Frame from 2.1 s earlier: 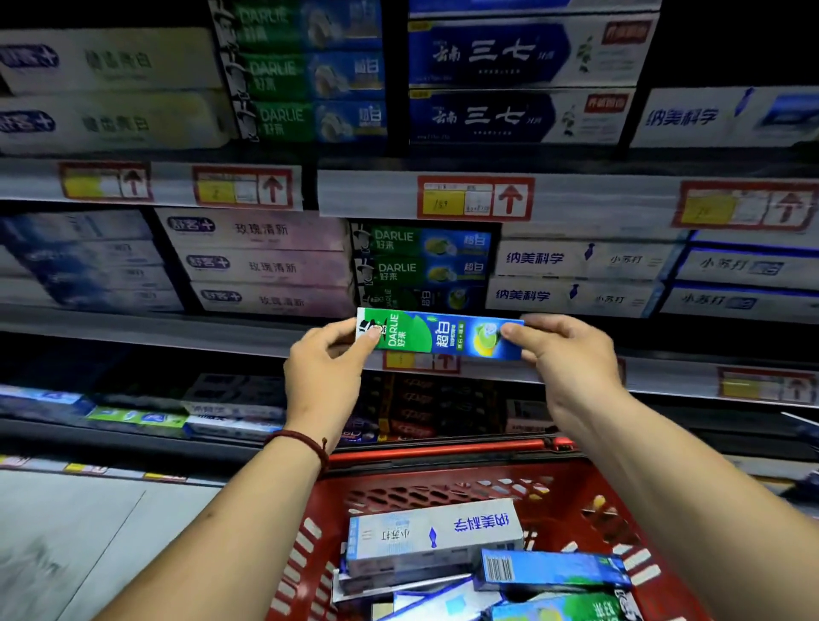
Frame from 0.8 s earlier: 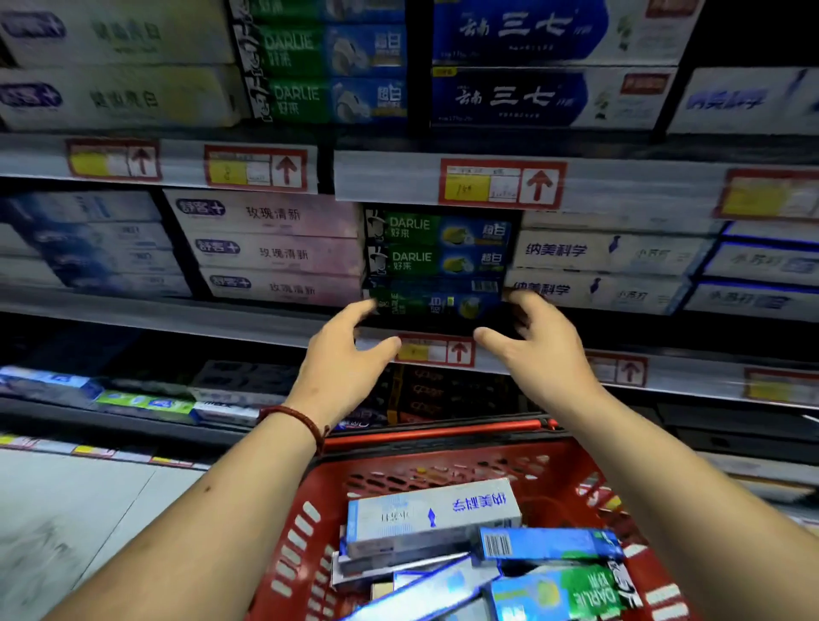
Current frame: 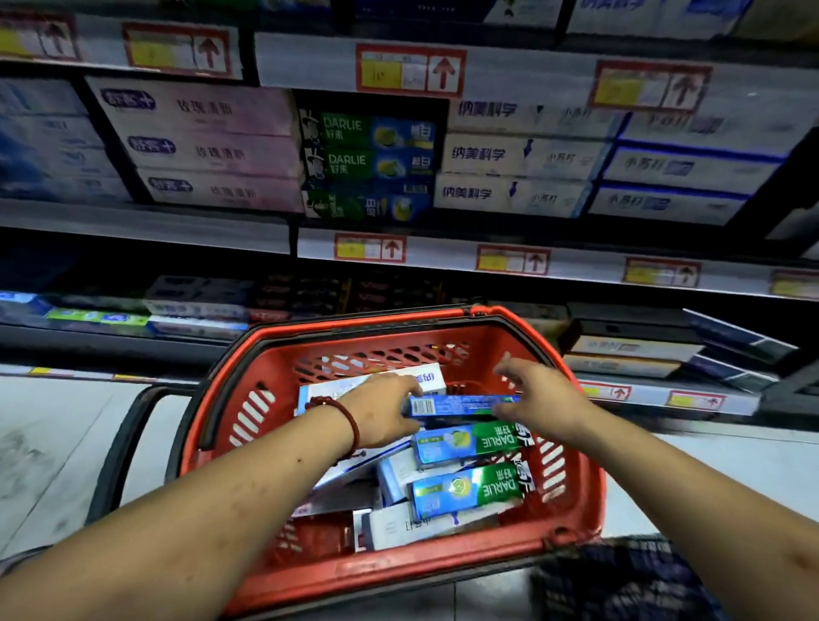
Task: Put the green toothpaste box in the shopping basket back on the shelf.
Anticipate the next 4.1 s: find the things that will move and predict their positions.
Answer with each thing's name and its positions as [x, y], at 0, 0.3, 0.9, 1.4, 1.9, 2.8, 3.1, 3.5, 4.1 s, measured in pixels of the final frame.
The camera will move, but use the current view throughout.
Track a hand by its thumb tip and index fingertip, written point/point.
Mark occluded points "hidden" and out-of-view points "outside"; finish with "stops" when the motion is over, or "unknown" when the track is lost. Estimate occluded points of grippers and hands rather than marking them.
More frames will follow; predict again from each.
green Darlie toothpaste box: [463, 406] [454, 406] [432, 387] [407, 298] [400, 295] [375, 204] [374, 166] [368, 177] [366, 178]
left hand: [418, 421]/[416, 390] [414, 419]/[412, 394] [410, 372]/[406, 386] [354, 322]/[354, 301] [394, 314]/[389, 291] [318, 189]/[311, 180] [325, 174]/[322, 158] [323, 194]/[298, 176] [326, 220]/[308, 188]
right hand: [490, 411]/[493, 370] [481, 416]/[471, 391] [446, 393]/[444, 370] [462, 284]/[475, 277] [432, 258]/[436, 232] [421, 202]/[435, 196] [421, 180]/[434, 165] [415, 205]/[420, 194] [409, 213]/[416, 198]

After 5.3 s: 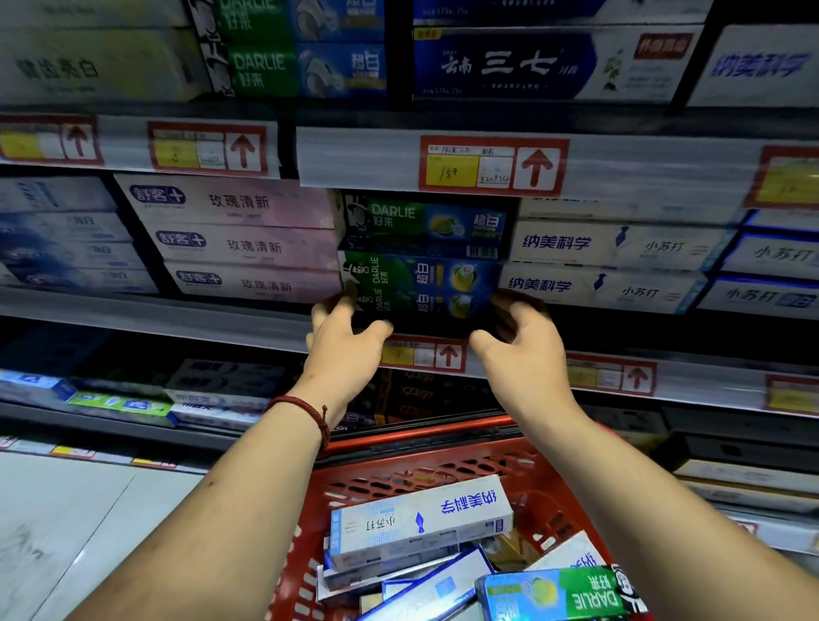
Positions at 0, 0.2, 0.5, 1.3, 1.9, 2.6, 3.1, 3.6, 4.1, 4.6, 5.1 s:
green Darlie toothpaste box: [558, 595] [558, 595] [558, 595] [548, 590] [523, 542] [523, 419] [465, 315] [427, 234] [425, 238] [423, 237] [426, 244]
left hand: [386, 313]/[358, 291] [388, 317]/[363, 288] [430, 330]/[407, 284] outside/[525, 549] [491, 568]/[496, 513] [463, 485]/[462, 445] [387, 329]/[377, 308] [365, 262]/[344, 234] [370, 268]/[339, 234] [365, 274]/[337, 233] [429, 348]/[398, 274]
right hand: [476, 331]/[488, 292] [480, 330]/[494, 294] [486, 351]/[506, 291] [586, 608]/[565, 527] [543, 593]/[559, 562] [601, 394]/[618, 387] [550, 325]/[564, 292] [500, 257]/[515, 234] [491, 271]/[501, 256] [486, 278]/[499, 253] [490, 369]/[511, 277]

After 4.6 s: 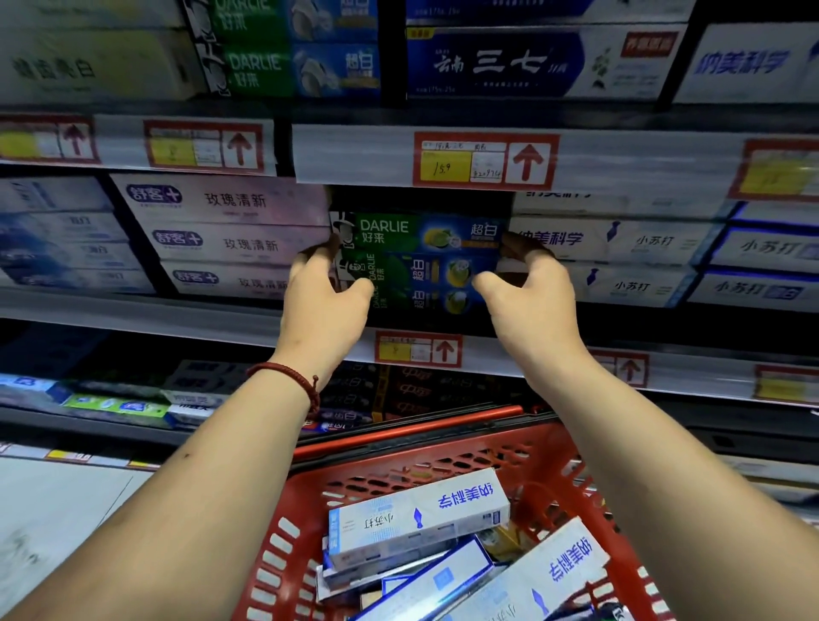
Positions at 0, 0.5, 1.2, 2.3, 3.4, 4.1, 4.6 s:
green Darlie toothpaste box: outside outside outside [553, 596] [514, 324] [432, 214] [416, 201]
left hand: [361, 271]/[333, 230] [425, 341]/[393, 269] outside/[508, 595] [529, 558]/[495, 508] [411, 321]/[397, 312] [335, 242]/[326, 212] [344, 234]/[326, 191]
right hand: [480, 273]/[493, 248] [485, 360]/[504, 270] [567, 608]/[547, 509] [520, 604]/[534, 572] [620, 318]/[619, 340] [524, 226]/[527, 210] [487, 235]/[495, 232]

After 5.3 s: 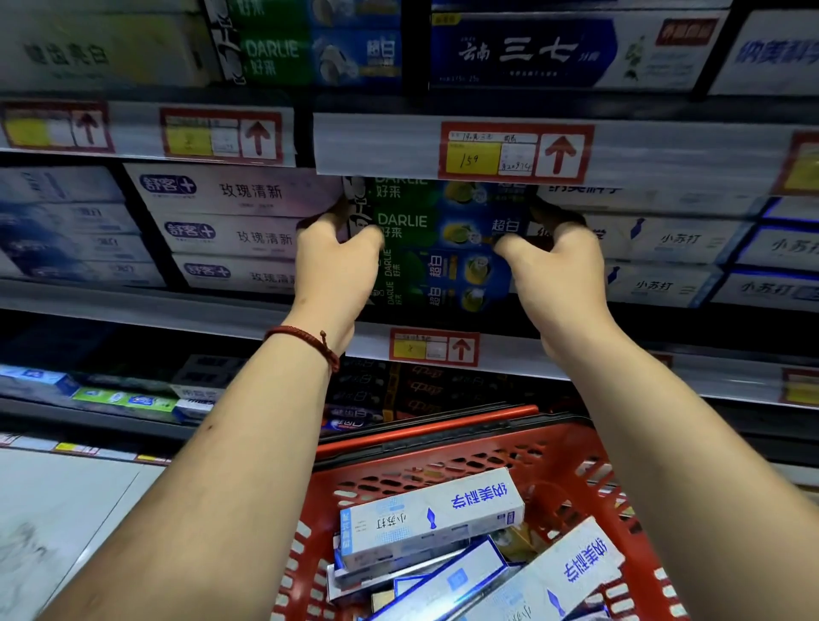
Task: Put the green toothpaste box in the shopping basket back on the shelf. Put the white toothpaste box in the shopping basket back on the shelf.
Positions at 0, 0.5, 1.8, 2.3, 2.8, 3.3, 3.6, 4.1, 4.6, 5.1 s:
white toothpaste box with light blue end: [431, 517] [431, 517] [439, 526] [433, 521] [488, 434] [417, 383] [397, 350] [527, 342] [587, 364] [617, 350]
left hand: [376, 231]/[359, 199] [429, 306]/[391, 242] [389, 561]/[376, 527] [372, 527]/[356, 520] [386, 436]/[371, 403] [437, 400]/[399, 374] [499, 430]/[447, 382] [531, 493]/[505, 396] [524, 409]/[457, 340] [528, 359]/[491, 300]
right hand: [503, 240]/[512, 240] [486, 309]/[532, 233] [509, 567]/[505, 499] [506, 537]/[508, 513] [604, 469]/[604, 453] [558, 501]/[565, 426] [514, 558]/[481, 471] [580, 373]/[588, 353] [751, 317]/[716, 331] [786, 323]/[746, 358]

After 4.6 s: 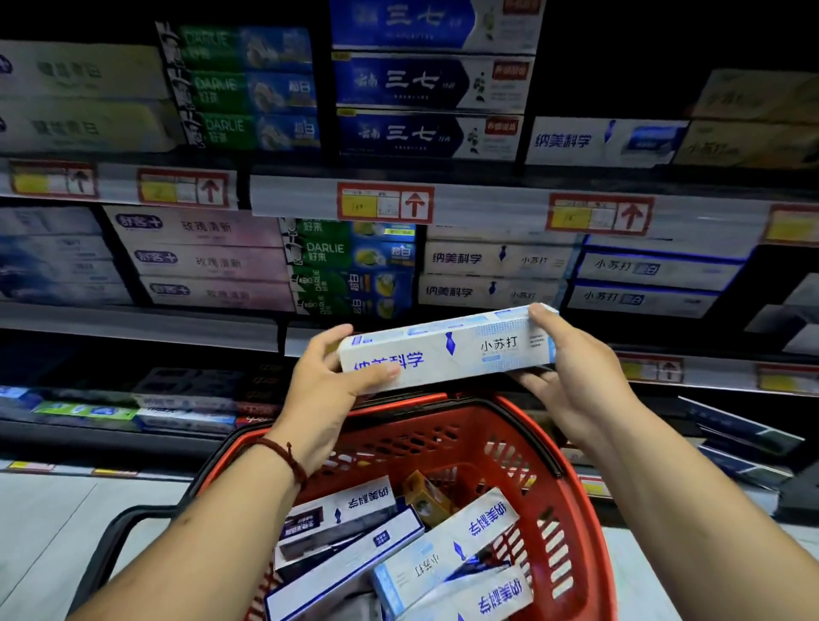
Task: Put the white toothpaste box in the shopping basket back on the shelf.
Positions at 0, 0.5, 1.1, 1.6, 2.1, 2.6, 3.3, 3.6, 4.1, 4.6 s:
white toothpaste box with light blue end: [449, 347] [473, 337] [493, 313] stops
white toothpaste box with light blue end: [447, 552] [447, 552] [447, 552] [447, 552] [447, 552] [447, 552] [447, 552] [503, 550] [494, 488] [520, 394]
left hand: [397, 376]/[359, 333] [406, 344]/[382, 304] [422, 325]/[407, 286] [440, 324]/[436, 299] [455, 333]/[436, 300] [460, 407]/[448, 370] [461, 588]/[471, 555] [468, 591]/[473, 540] [483, 493]/[456, 434] [478, 445]/[465, 407]
right hand: [529, 307]/[524, 319] [559, 311]/[543, 337] [562, 315]/[571, 308] [545, 320]/[557, 315] [545, 332]/[557, 324] [513, 408]/[532, 365] [548, 558]/[521, 513] [521, 554]/[494, 523] [481, 501]/[510, 488] [532, 374]/[552, 391]

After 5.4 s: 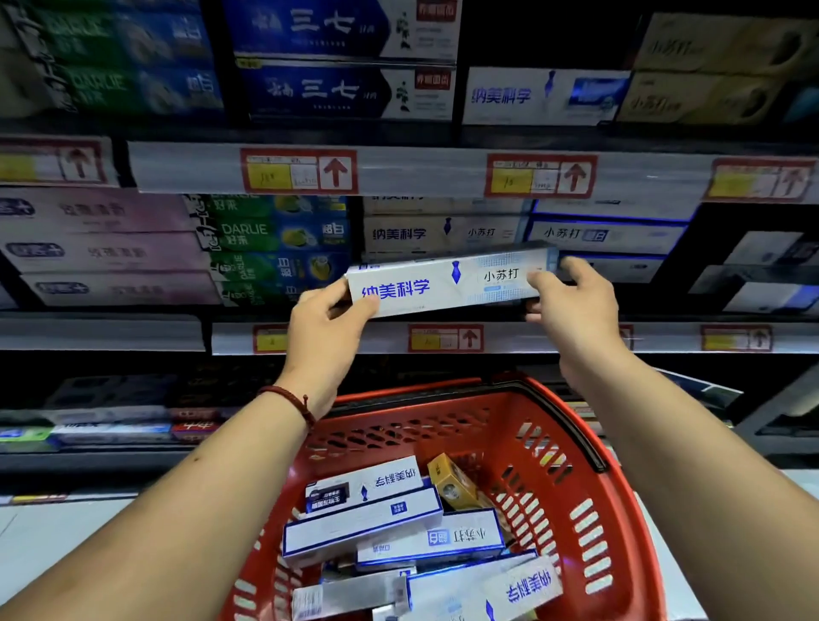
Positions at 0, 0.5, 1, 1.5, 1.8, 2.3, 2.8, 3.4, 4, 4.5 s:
white toothpaste box with light blue end: [453, 280] [452, 252] stops
white toothpaste box with light blue end: [489, 601] [489, 601] [489, 601] [489, 601] [489, 601] [489, 601] [489, 601] [475, 612] [456, 542] [446, 399]
left hand: [380, 292]/[374, 271] [388, 297]/[382, 264] [392, 293]/[379, 283] [390, 301]/[381, 277] [398, 302]/[378, 280] [423, 348]/[402, 297] [437, 525]/[433, 460] outside/[424, 588] [412, 539]/[405, 528] [396, 347]/[395, 349]
right hand: [530, 263]/[549, 252] [521, 275]/[532, 253] [510, 296]/[514, 277] [510, 291]/[516, 267] [509, 291]/[514, 268] [463, 344]/[484, 285] [471, 523]/[460, 448] [523, 616]/[484, 573] [477, 531]/[462, 521] [462, 404]/[457, 403]

